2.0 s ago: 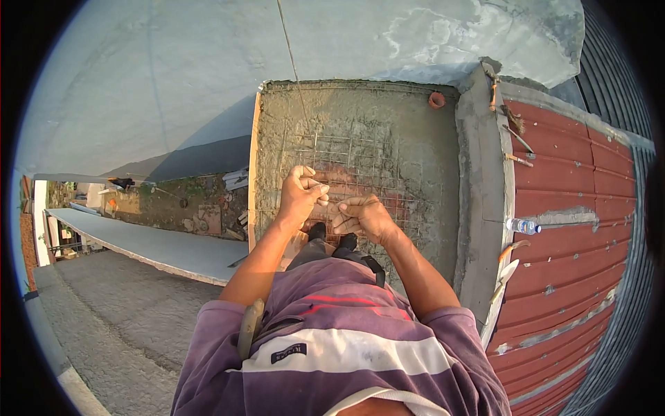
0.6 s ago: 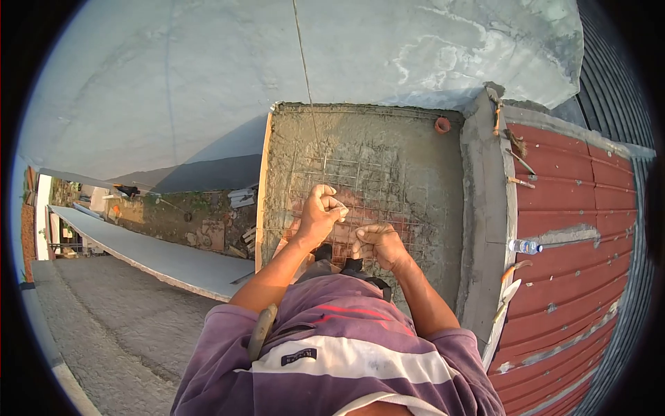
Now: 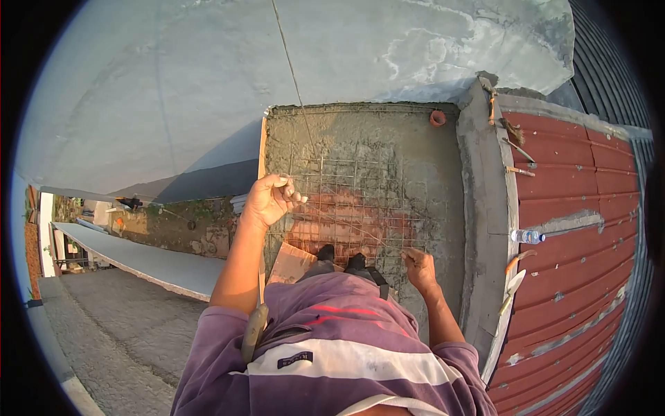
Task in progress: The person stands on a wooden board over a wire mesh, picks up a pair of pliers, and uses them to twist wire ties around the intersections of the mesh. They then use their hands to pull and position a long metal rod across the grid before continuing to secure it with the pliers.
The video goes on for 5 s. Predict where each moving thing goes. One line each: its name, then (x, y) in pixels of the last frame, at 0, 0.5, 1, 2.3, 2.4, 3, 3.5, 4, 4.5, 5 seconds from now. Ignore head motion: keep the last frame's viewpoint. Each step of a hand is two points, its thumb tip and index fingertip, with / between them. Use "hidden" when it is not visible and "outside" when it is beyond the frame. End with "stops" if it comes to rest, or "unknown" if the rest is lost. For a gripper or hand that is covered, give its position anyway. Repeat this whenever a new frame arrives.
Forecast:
thin tie wire: (348, 225) (367, 238) (352, 234) (306, 222) (300, 216) (215, 209) (233, 220) (262, 209) (270, 222) (277, 238)
left hand: (281, 178)/(283, 182) (315, 196)/(312, 202) (336, 214)/(344, 210) (273, 206)/(282, 201) (276, 208)/(280, 202) (162, 212)/(165, 202) (162, 210)/(169, 198) (187, 189)/(194, 185) (194, 194)/(199, 189) (202, 208)/(205, 203)
right hand: (405, 254)/(407, 255) (420, 273)/(422, 266) (353, 244)/(352, 233) (320, 230)/(331, 230) (311, 220)/(325, 221) (265, 202)/(284, 198) (297, 220)/(305, 218) (343, 225)/(345, 223) (348, 239)/(350, 236) (356, 251)/(361, 258)

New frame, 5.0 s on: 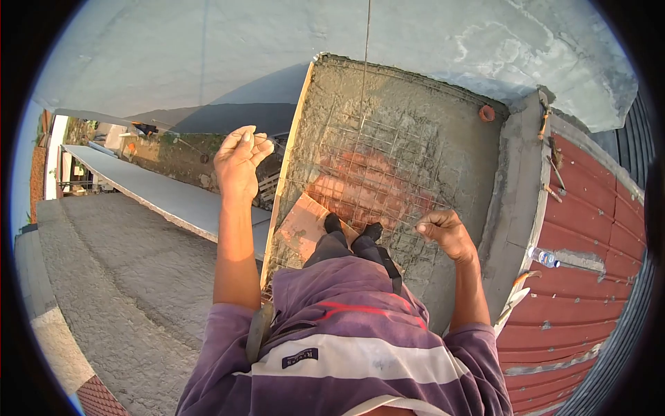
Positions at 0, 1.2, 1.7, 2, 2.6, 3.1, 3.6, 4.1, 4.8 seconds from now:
thin tie wire: (338, 188) (407, 211) (439, 224) (462, 229) (480, 249) (486, 265) (401, 248) (374, 256) (375, 264)
left hand: (248, 133)/(253, 128) (340, 137)/(342, 134) (399, 140)/(400, 141) (424, 139)/(423, 140) (460, 162)/(459, 161) (484, 185)/(483, 185) (394, 195)/(393, 195) (352, 238)/(345, 235) (337, 251)/(336, 250)
right hand: (418, 224)/(420, 233) (453, 251)/(457, 254) (456, 274)/(454, 278) (474, 281)/(468, 285) (486, 297)/(482, 303) (484, 312)/(479, 315) (410, 285)/(412, 280) (393, 275)/(394, 276) (395, 217)/(404, 183)

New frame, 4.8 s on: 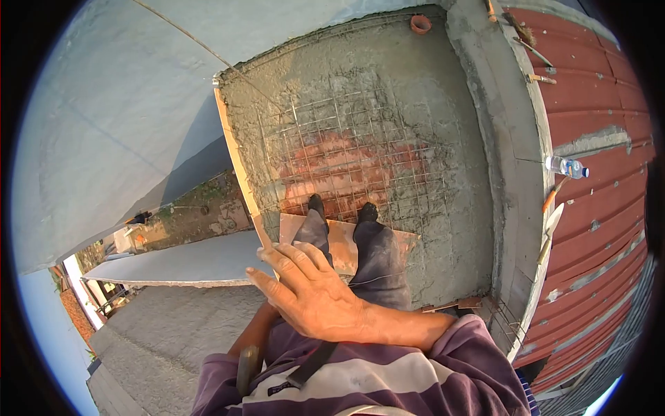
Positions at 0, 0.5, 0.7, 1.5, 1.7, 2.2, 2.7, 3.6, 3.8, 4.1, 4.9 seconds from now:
metal pliers: (248, 369) (238, 380) (236, 369) (391, 253) (395, 206) (377, 160) (376, 166) stops
thin tie wire: (355, 283) (348, 285) (346, 282) (338, 279) (307, 219) (292, 154) (318, 155) (304, 162) (308, 168) (312, 176) (301, 178)
left hand: (307, 290)/(306, 289) (303, 291)/(302, 290) (297, 291)/(296, 292) (300, 296)/(299, 297) (276, 235)/(277, 238) (270, 160)/(271, 161) (300, 158)/(300, 158) (278, 170)/(279, 171) (283, 189)/(283, 190) (315, 212)/(317, 211) (291, 197)/(290, 195)
right hand: (281, 299)/(256, 265) (244, 371)/(250, 362) (254, 345)/(262, 339) (398, 279)/(406, 272) (402, 226)/(409, 219) (387, 171)/(387, 159) (348, 154)/(340, 142) (329, 156)/(330, 155) (331, 157)/(329, 153) (327, 160)/(324, 158) (316, 164)/(314, 163)

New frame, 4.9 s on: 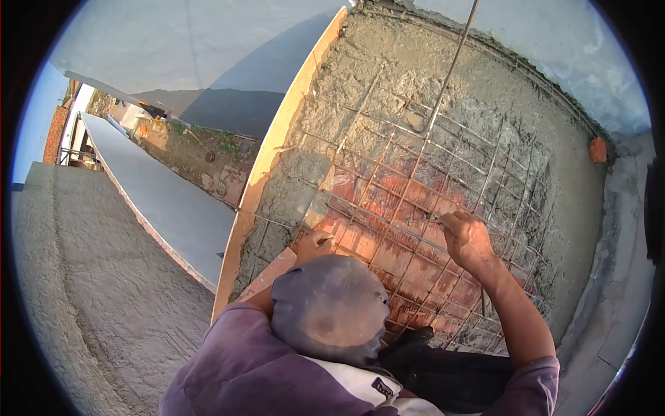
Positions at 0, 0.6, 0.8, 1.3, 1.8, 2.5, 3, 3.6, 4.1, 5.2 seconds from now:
metal pliers: (484, 296) (484, 296) (484, 296) (484, 296) (484, 296) (484, 296) (484, 296) (484, 296) (484, 296) (489, 278)
thin tie wire: (382, 226) (338, 213) (340, 204) (326, 196) (326, 194) (325, 193) (315, 195) (321, 185) (318, 184) (330, 181)
left hand: (329, 240)/(329, 233) (324, 213)/(321, 213) (319, 204)/(316, 201) (302, 200)/(301, 192) (305, 200)/(304, 189) (303, 199)/(303, 190) (311, 192)/(309, 186) (321, 195)/(322, 186) (324, 191)/(316, 184) (327, 188)/(320, 196)
right hand: (446, 228)/(443, 222) (357, 223)/(359, 222) (361, 211)/(363, 210) (359, 199)/(356, 196) (348, 202)/(347, 202) (344, 199)/(344, 199) (326, 204)/(322, 199) (331, 186)/(328, 179) (320, 184)/(320, 178) (477, 274)/(484, 265)

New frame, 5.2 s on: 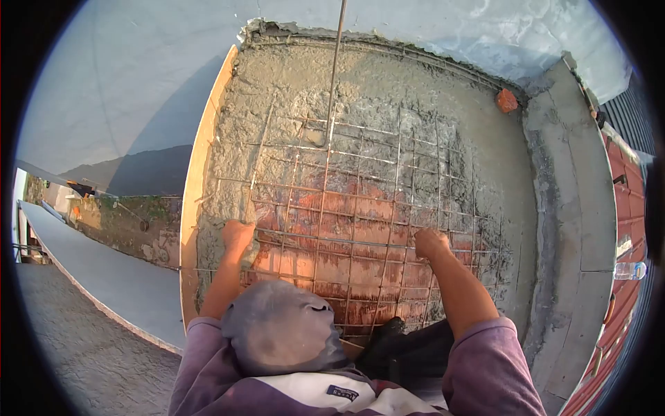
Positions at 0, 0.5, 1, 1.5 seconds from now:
metal pliers: (432, 253) (425, 247) (307, 224) (258, 219)
thin tie wire: (253, 216) (252, 218) (249, 218) (239, 228)
left hand: (251, 224)/(248, 233) (247, 230)/(243, 230) (235, 229)/(234, 228) (231, 228)/(227, 233)
right hand: (419, 253)/(423, 244) (428, 264)/(440, 242) (331, 240)/(334, 234) (287, 220)/(273, 199)

